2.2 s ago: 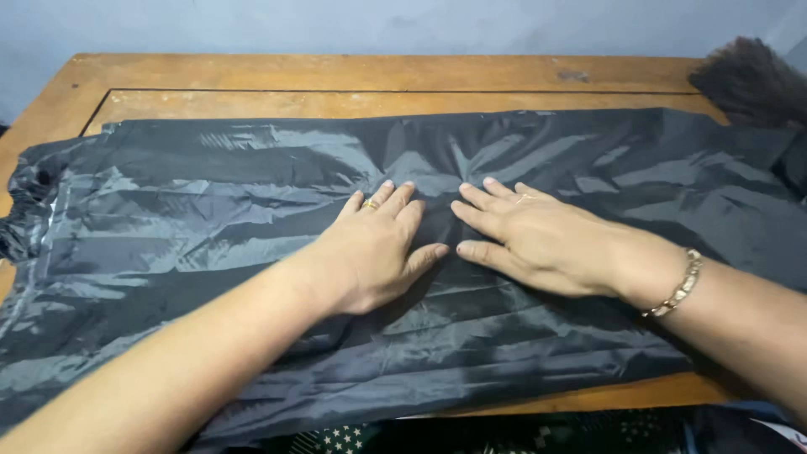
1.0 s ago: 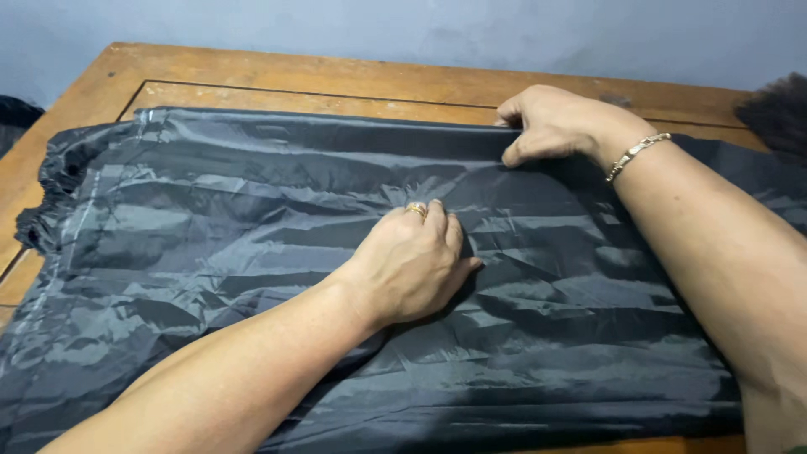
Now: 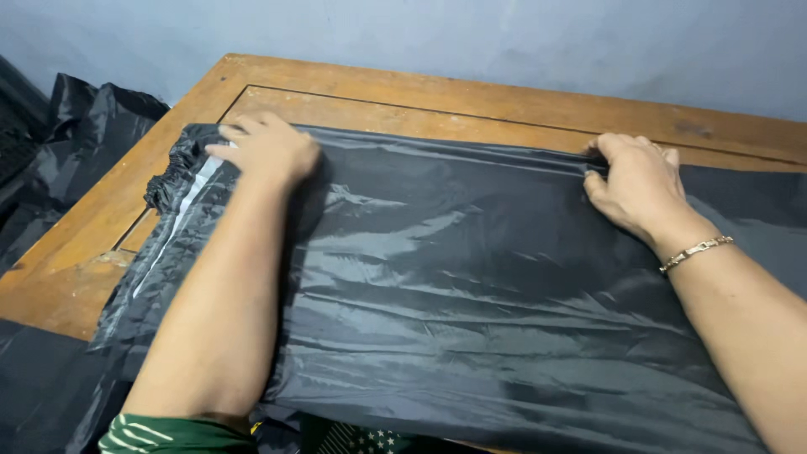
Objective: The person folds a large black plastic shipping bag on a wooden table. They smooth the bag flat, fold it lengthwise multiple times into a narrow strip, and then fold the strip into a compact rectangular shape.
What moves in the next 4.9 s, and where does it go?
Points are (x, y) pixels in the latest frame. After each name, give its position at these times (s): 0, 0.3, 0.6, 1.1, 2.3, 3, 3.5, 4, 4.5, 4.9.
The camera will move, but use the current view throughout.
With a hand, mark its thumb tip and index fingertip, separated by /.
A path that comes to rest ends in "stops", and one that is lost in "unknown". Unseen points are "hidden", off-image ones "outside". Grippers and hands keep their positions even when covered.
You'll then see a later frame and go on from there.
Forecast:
left hand: (304, 138)/(262, 119) (274, 138)/(249, 146) (256, 139)/(245, 133) (226, 134)/(191, 144) (170, 102)/(165, 113) (497, 234)/(453, 244) (478, 265)/(470, 217) (473, 271)/(464, 229) (568, 292)/(551, 254) (574, 299)/(565, 246)
right hand: (591, 175)/(586, 156) (591, 177)/(583, 150) (592, 175)/(594, 161) (595, 174)/(597, 158) (596, 171)/(598, 156) (594, 174)/(596, 156) (604, 137)/(616, 123) (547, 240)/(558, 202) (652, 188)/(640, 151) (603, 191)/(596, 159)

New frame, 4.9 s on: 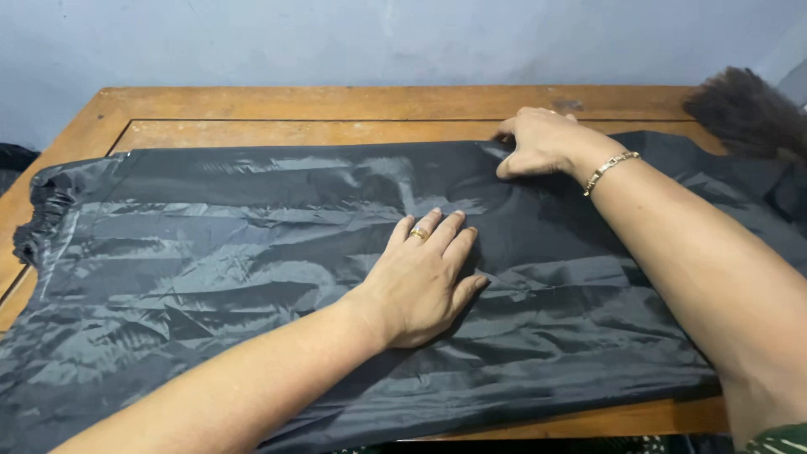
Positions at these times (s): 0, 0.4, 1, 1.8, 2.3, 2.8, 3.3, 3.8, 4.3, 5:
large black plastic bag: (410, 277) (403, 272) (404, 328) (408, 322) (441, 337) (404, 316) (388, 309) (383, 309) (376, 303) (385, 299)
left hand: (484, 278)/(471, 230) (481, 282)/(457, 244) (447, 293)/(439, 267) (220, 216)/(262, 134) (260, 217)/(258, 227) (223, 230)/(226, 210) (209, 225)/(215, 203) (208, 246)/(223, 221) (204, 249)/(216, 223) (208, 259)/(205, 229)
right hand: (502, 172)/(493, 143) (521, 152)/(511, 131) (583, 255)/(581, 281) (572, 288)/(577, 323) (687, 281)/(683, 234) (671, 260)/(655, 185) (655, 216)/(681, 135) (607, 241)/(601, 216) (630, 226)/(632, 107) (673, 199)/(663, 186)

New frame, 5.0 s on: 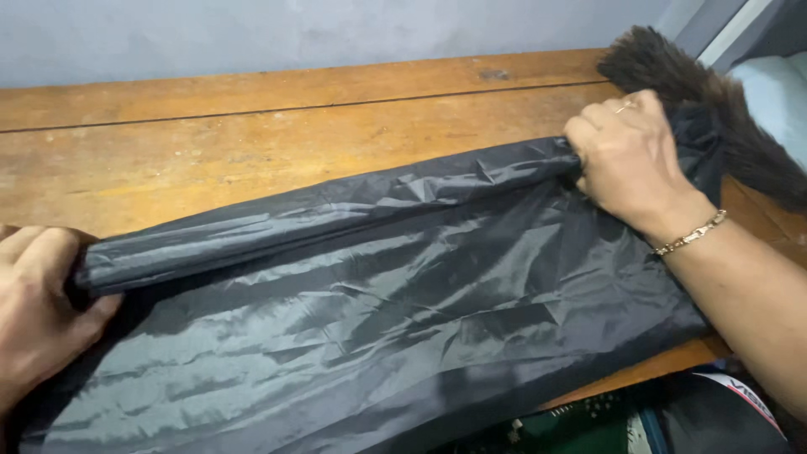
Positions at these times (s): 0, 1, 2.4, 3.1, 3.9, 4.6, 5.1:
large black plastic bag: (328, 303) (323, 292) (309, 300) (332, 294) (320, 307) (331, 293) (334, 297)
left hand: (109, 292)/(96, 258) (114, 263)/(119, 272) outside (280, 187)/(245, 140) (318, 253)/(262, 176) (323, 253)/(268, 183) (323, 254)/(269, 182)
right hand: (597, 159)/(586, 148) (613, 140)/(604, 136) (480, 217)/(466, 218) (472, 216)/(465, 221) (324, 273)/(332, 191) (593, 170)/(610, 155) (503, 168)/(498, 121)

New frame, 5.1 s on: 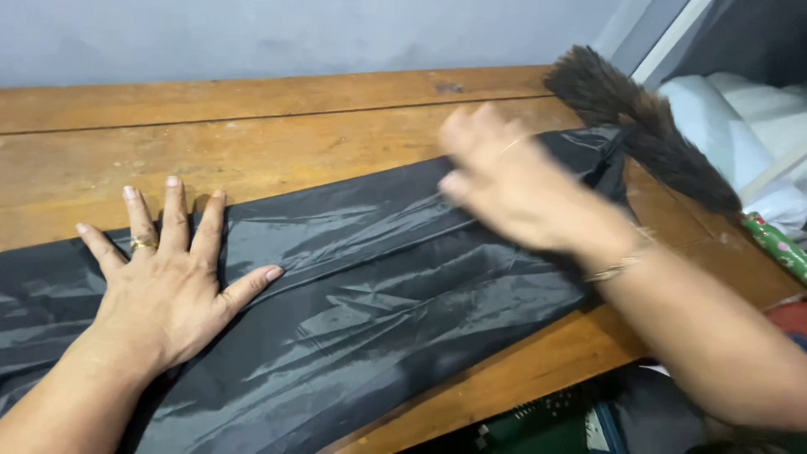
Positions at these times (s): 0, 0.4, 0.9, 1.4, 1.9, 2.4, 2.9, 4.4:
large black plastic bag: (290, 309) (285, 309) (275, 326) (272, 328) (273, 329) (276, 333) stops
left hand: (277, 265)/(219, 192) (281, 269)/(223, 193) (282, 270)/(224, 191) (218, 259)/(140, 200) outside (177, 318)/(183, 279) (270, 330)/(282, 291) (264, 358)/(272, 296)
right hand: (456, 175)/(451, 130) (544, 176)/(567, 149) (397, 392)/(353, 273) (345, 288)/(326, 220) (347, 290)/(325, 224) (344, 293)/(324, 222) (410, 447)/(327, 306) (382, 255)/(362, 216)

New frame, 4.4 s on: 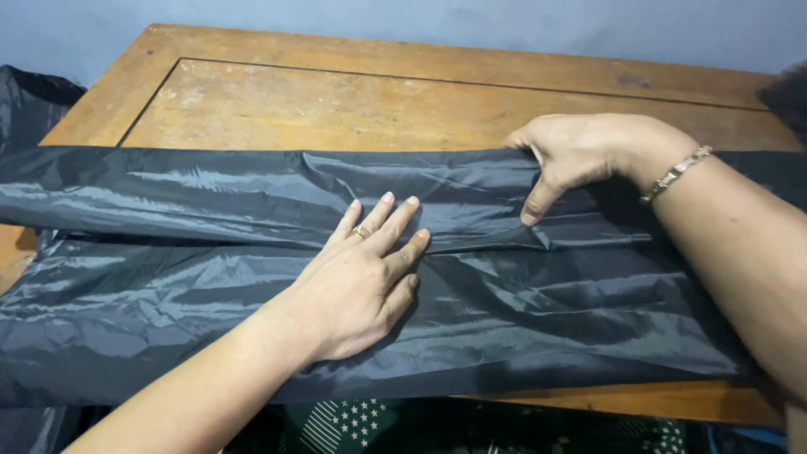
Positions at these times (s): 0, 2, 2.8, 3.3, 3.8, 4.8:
large black plastic bag: (422, 267) (395, 316) (425, 313) (431, 309) (438, 309) (445, 293)
left hand: (414, 280)/(427, 234) (43, 310)/outside (382, 295)/(385, 285) (356, 315)/(361, 292) (349, 311)/(354, 278) (347, 279)/(338, 291)
right hand: (530, 226)/(517, 186) (570, 313)/(557, 324) (608, 322)/(580, 302) (735, 316)/(743, 270) (746, 314)/(746, 251) (781, 354)/outside

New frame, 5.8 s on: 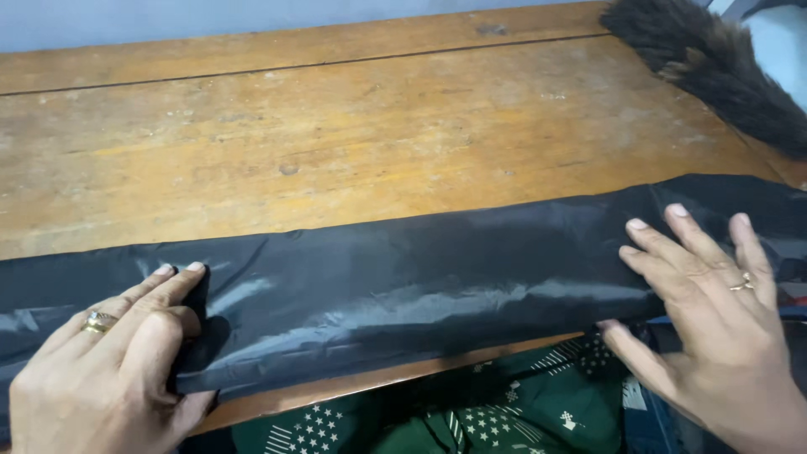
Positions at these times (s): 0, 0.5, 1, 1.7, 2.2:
large black plastic bag: (340, 300) (334, 305) (345, 281) (342, 282) (350, 274)
left hand: (191, 379)/(189, 334) (202, 377)/(233, 288) (233, 363)/(249, 279) (218, 366)/(253, 283) (221, 363)/(248, 273)
right hand: (610, 325)/(631, 254) (441, 443)/(448, 361) (641, 281)/(644, 259) (607, 293)/(605, 212) (654, 212)/(648, 242)

